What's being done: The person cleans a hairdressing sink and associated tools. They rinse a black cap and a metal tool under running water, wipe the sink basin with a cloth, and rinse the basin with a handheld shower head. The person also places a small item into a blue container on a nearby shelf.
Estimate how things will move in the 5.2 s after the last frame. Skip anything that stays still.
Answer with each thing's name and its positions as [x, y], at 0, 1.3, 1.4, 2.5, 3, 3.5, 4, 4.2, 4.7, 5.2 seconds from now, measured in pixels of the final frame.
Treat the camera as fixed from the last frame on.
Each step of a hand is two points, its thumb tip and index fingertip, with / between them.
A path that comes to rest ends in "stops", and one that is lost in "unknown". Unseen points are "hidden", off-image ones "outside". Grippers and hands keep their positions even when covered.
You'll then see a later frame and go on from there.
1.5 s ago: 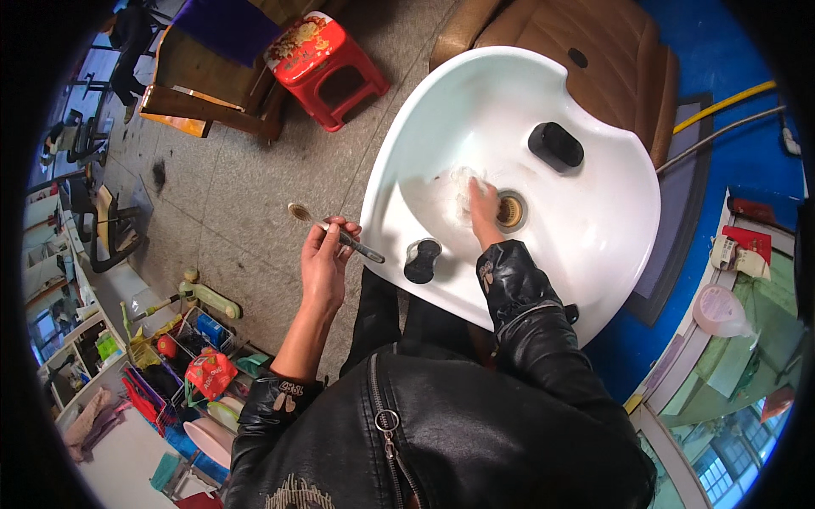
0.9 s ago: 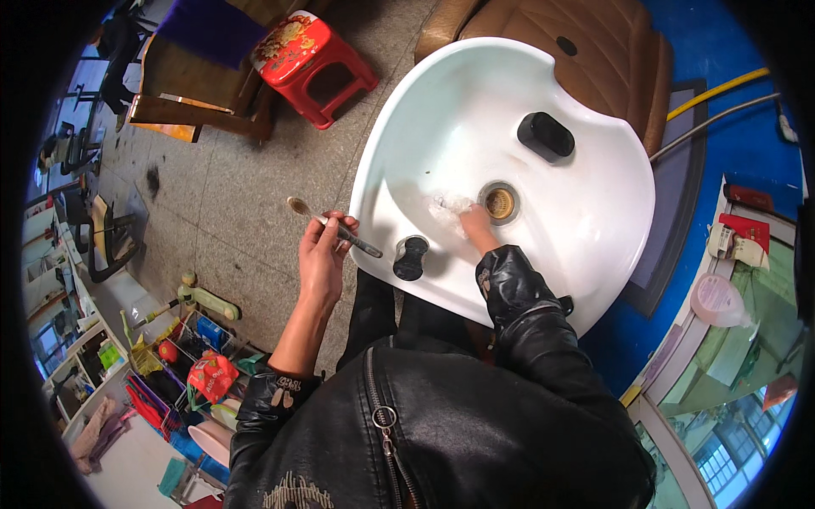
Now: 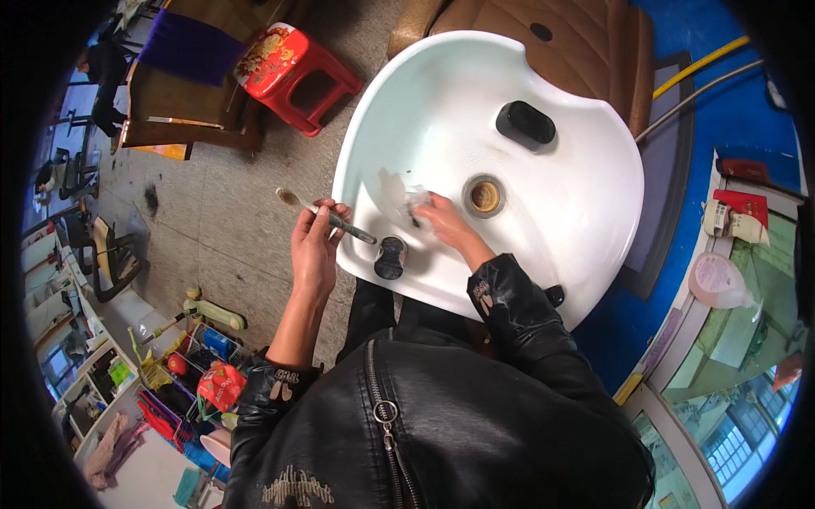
toothbrush-like cleaning brush: [327, 216] [305, 178] [289, 179] [252, 49] [291, 7] outside hidden hidden hidden hidden
crumpled white wad with hair: [413, 205] [501, 198] [497, 200] outside outside outside outside outside hidden hidden
left hand: [321, 208]/[329, 205] [308, 181]/[309, 171] [288, 190]/[289, 183] [256, 41]/[265, 39] [293, 11]/[291, 10] outside unknown
right hand: [414, 211]/[410, 201] [505, 189]/[499, 180] [501, 189]/[494, 181] outside outside outside unknown

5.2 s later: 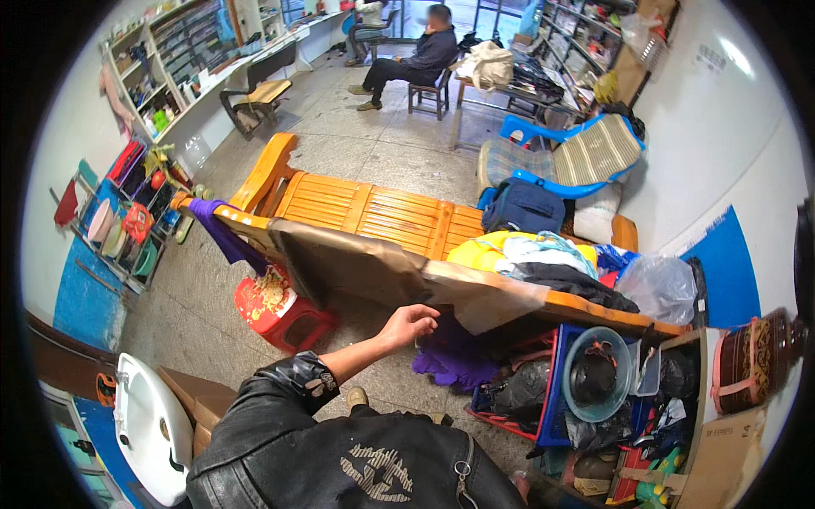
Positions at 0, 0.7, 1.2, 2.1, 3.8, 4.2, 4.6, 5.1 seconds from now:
crumpled white wad with hair: hidden [408, 346] [253, 334] [165, 265] [195, 198] [194, 186] [197, 197] [179, 248]
left hand: [431, 321]/[436, 317] [249, 362]/[251, 354] [233, 415]/[232, 409] [168, 396]/[167, 392] [137, 285]/[140, 287] [134, 269]/[137, 272] [142, 250]/[144, 253] [154, 224]/[156, 225]
right hand: [513, 479]/[512, 478] [403, 348]/[399, 343] [248, 337]/[245, 335] [157, 260]/[161, 262] [196, 193]/[195, 196] [196, 179]/[195, 181] [199, 190]/[200, 192] [182, 242]/[184, 242]

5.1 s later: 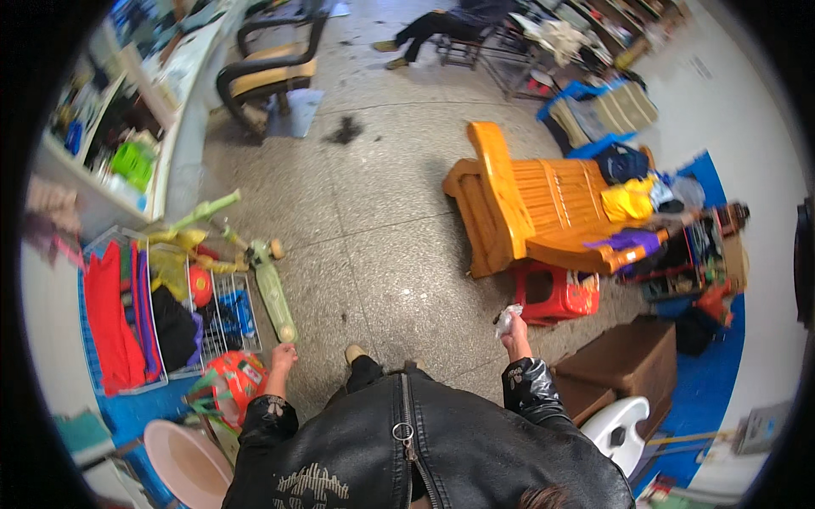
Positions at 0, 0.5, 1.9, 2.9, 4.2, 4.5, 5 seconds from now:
crumpled white wad with hair: [508, 319] [504, 382] [505, 338] [408, 167] [347, 136] stops
left hand: [294, 350]/[295, 347] [339, 335]/[340, 332] [333, 364]/[333, 362] [278, 297]/[279, 297] [311, 233]/[309, 238] [318, 269]/[322, 276] [458, 372]/[458, 399]
right hand: [511, 309]/[507, 308] [526, 379]/[525, 378] [523, 332]/[518, 330] [399, 136]/[400, 136] [360, 124]/[361, 123] [331, 112]/[335, 117] [276, 262]/[269, 264]

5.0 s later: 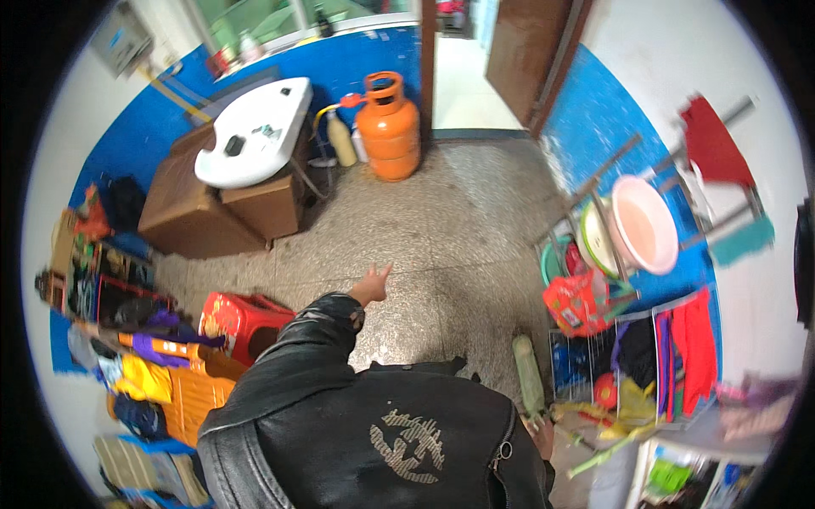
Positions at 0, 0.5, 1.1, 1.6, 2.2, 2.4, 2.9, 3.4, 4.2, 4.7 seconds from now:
black handheld shower head with hose: [285, 90] [285, 90] [285, 90] [285, 90] [285, 90] [289, 93] [298, 100] [258, 103] [228, 143] [214, 136]
small white cloth: hidden hidden hidden hidden [299, 98] [299, 98] [299, 98] [299, 98] [301, 104] [268, 186]
left hand: [382, 294]/[388, 265] [343, 297]/[329, 289] [269, 196]/[263, 193] [265, 146]/[262, 150] [269, 128]/[269, 134] [279, 120]/[281, 124] [293, 108]/[295, 106] [258, 118]/[268, 118] [233, 171]/[235, 179] [222, 170]/[227, 174]
right hand: [538, 422]/[543, 418] [539, 284]/[539, 291] [381, 125]/[385, 129] [305, 109]/[305, 110] [287, 121]/[289, 121] [296, 122]/[300, 120] [300, 95]/[292, 95] [273, 106]/[268, 108] [302, 101]/[300, 103] [276, 175]/[274, 179]

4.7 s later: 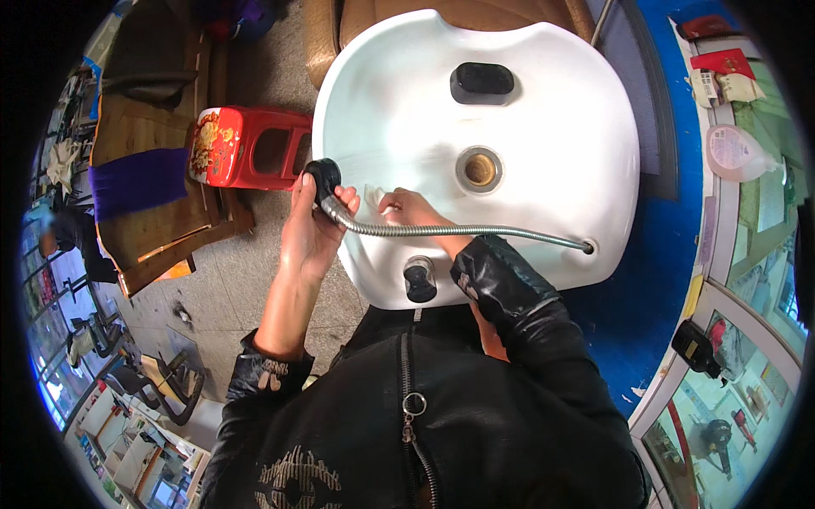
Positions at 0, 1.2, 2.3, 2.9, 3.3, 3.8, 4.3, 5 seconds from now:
black handheld shower head with hose: [323, 181] [333, 117] [313, 93] [315, 156] [313, 175] [320, 214] [348, 243] [441, 231]
small white cloth: [376, 200] [521, 129] [383, 50] [371, 144] [370, 122] [365, 194] [443, 215] [564, 255]
left hand: [306, 177]/[319, 173] [315, 146]/[332, 141] [298, 135]/[312, 125] [309, 184]/[317, 176] [309, 199]/[312, 192] [329, 224]/[318, 213] [355, 243]/[359, 230] [436, 205]/[436, 220]
right hand: [399, 210]/[394, 203] [502, 127]/[502, 121] [370, 62]/[367, 55] [377, 141]/[376, 132] [372, 126]/[376, 122] [377, 195]/[377, 188] [368, 232]/[365, 224] [544, 259]/[541, 251]

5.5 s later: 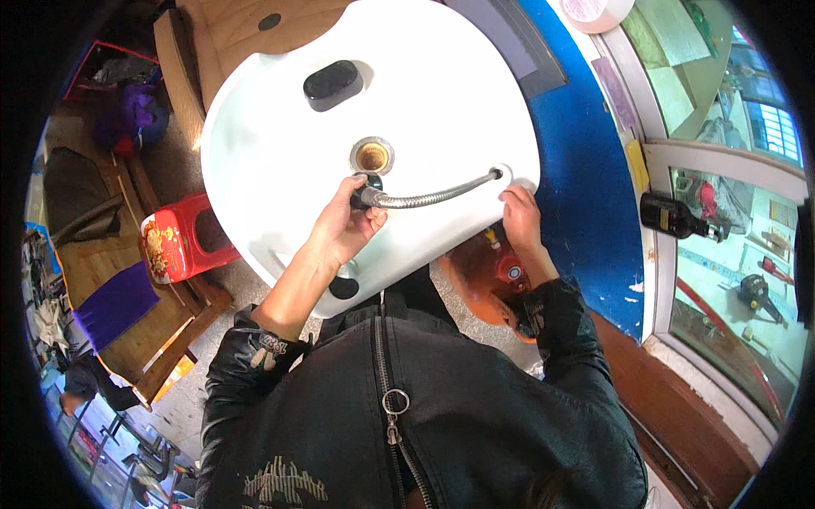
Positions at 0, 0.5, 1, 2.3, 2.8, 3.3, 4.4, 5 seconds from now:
black handheld shower head with hose: [365, 191] [389, 162] [358, 156] [280, 127] [306, 111] [263, 143] [288, 163] [244, 188]
small white cloth: [522, 188] [462, 149] [427, 132] [294, 75] [375, 31] [288, 84] [313, 156] [276, 146]
left hand: [363, 176]/[369, 188] [394, 154]/[396, 160] [361, 154]/[369, 159] [283, 125]/[299, 135] [308, 107]/[322, 120] [267, 139]/[281, 148] [289, 159]/[304, 169] [251, 186]/[263, 194]
right hand: [511, 202]/[505, 197] [471, 154]/[470, 155] [435, 143]/[422, 134] [301, 88]/[300, 89] [383, 39]/[377, 34] [296, 92]/[294, 90] [318, 166]/[315, 162] [284, 151]/[279, 149]

